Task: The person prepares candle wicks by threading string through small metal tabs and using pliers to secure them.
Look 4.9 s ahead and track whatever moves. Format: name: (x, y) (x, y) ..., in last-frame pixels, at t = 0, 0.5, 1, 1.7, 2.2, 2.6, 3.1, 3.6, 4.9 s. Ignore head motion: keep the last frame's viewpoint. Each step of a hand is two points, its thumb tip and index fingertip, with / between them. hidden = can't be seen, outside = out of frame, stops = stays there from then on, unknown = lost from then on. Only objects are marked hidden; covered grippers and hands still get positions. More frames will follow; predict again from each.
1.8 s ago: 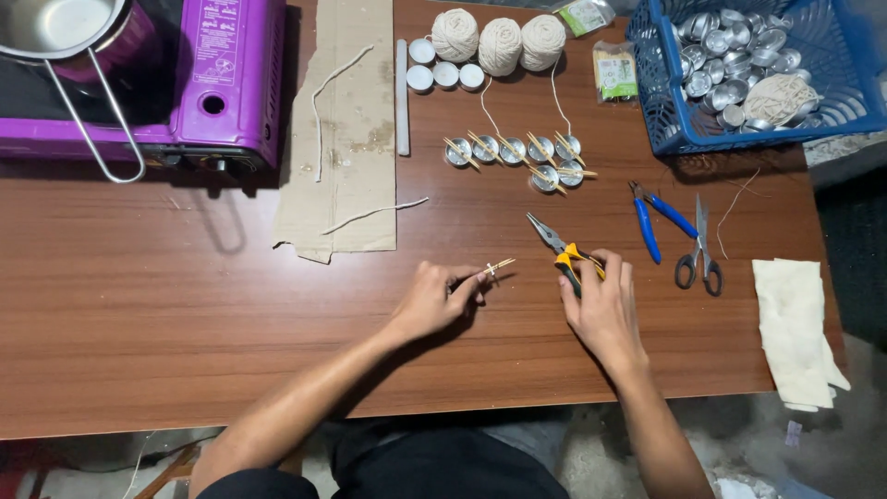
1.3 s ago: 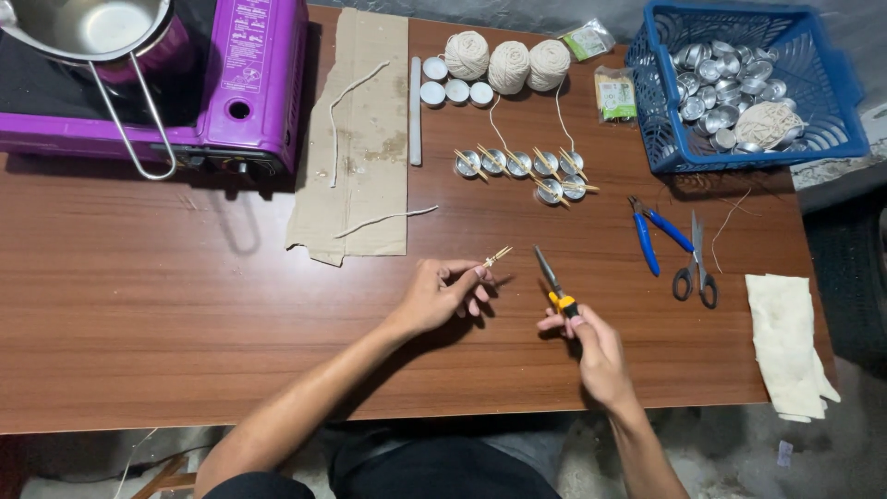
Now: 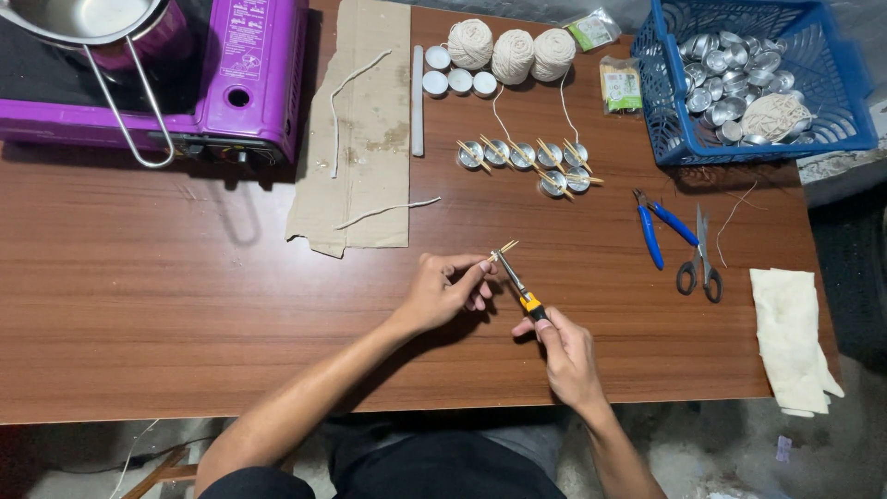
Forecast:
yellow and black needle-nose pliers: (528, 301) (527, 299) (526, 300) (529, 311) (539, 318) stops
wooden stick wick holder: (498, 254) (498, 254) (497, 256) (505, 262) (510, 264) (511, 265) (508, 260) (508, 262) (511, 270)
left hand: (489, 267)/(503, 268) (488, 267)/(501, 264) (487, 268)/(500, 268) (496, 273)/(507, 277) (504, 275)/(514, 283) (504, 276)/(514, 284) (499, 272)/(509, 279) (501, 273)/(511, 282) (502, 280)/(513, 286)
right hand: (542, 321)/(517, 329) (540, 317)/(518, 334) (540, 323)/(517, 339) (527, 331)/(534, 309) (537, 354)/(523, 336) (534, 351)/(522, 337) (544, 357)/(516, 332) (536, 354)/(520, 338) (503, 325)/(509, 349)

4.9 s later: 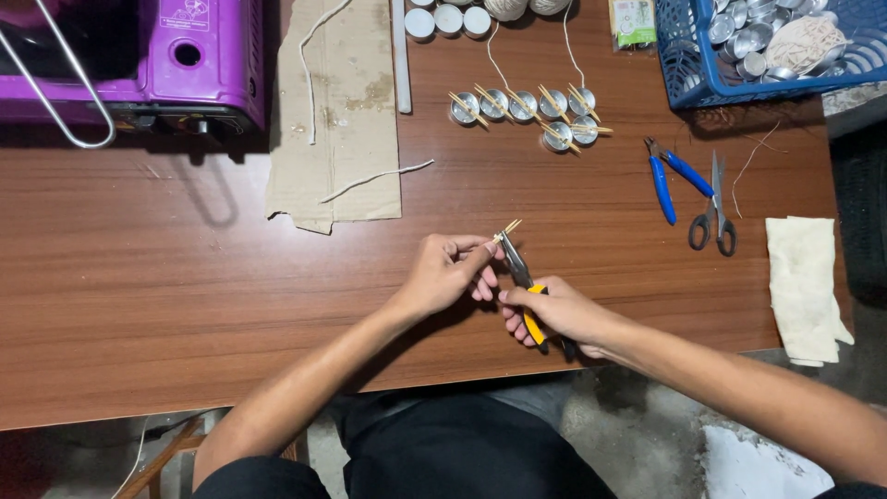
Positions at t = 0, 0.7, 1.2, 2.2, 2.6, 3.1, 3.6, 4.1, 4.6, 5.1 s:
yellow and black needle-nose pliers: (529, 291) (531, 286) (547, 297) (540, 216) (540, 215) (554, 207) (575, 196) (556, 218) stops
wooden stick wick holder: (502, 236) (498, 236) (494, 227) (499, 243) (498, 241) (502, 234) (529, 219) (510, 246) (505, 241) (505, 239)
left hand: (492, 247)/(505, 252) (494, 250)/(505, 256) (486, 239)/(497, 247) (492, 251)/(501, 255) (490, 249)/(500, 253) (479, 232)/(492, 220) (447, 255)/(456, 274) (502, 250)/(491, 260) (498, 244)/(485, 258) (499, 242)/(487, 264)
right hand: (496, 294)/(503, 318) (504, 293)/(523, 317) (531, 309)/(526, 321) (498, 250)/(514, 231) (498, 250)/(514, 232) (511, 235)/(529, 220) (535, 216)/(554, 205) (515, 241)/(532, 226) (508, 244)/(528, 230) (506, 243)/(527, 230)

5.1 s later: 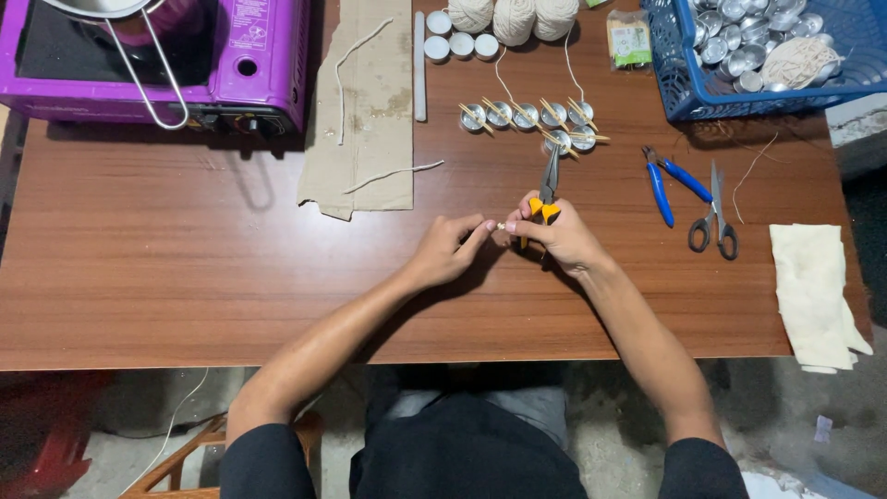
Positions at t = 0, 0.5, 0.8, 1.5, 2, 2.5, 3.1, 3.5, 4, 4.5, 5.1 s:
yellow and black needle-nose pliers: (545, 208) (544, 208) (542, 209) (540, 209) (580, 185) (576, 189) (558, 201) (554, 203) stops
wooden stick wick holder: (500, 225) (500, 227) (500, 226) (494, 223) (491, 211) (488, 200) (497, 201) stops
left hand: (494, 225)/(483, 247) (499, 227)/(488, 248) (496, 229)/(485, 248) (490, 224)/(479, 245) (480, 210)/(475, 234) (475, 199)/(474, 224) (486, 202)/(477, 224) stops
right hand: (502, 230)/(522, 218) (500, 231)/(520, 219) (500, 232)/(520, 219) (501, 225)/(518, 218) (567, 200)/(555, 180) (581, 195)/(576, 159) (555, 199)/(553, 174) (552, 204)/(549, 178) stops

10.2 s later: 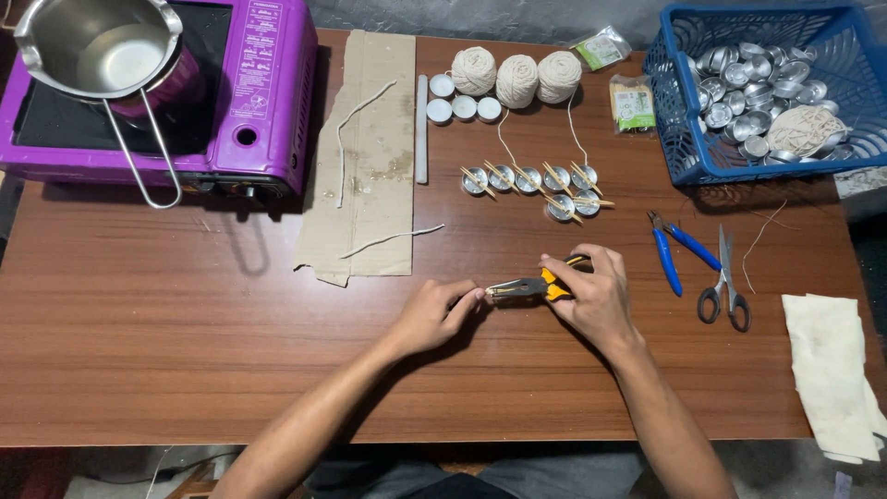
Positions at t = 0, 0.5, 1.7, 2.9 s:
yellow and black needle-nose pliers: (552, 284) (559, 278) (651, 238) (661, 242)
right hand: (548, 287)/(550, 266) (552, 280)/(556, 259) (638, 256)/(657, 235) (651, 235)/(668, 220)

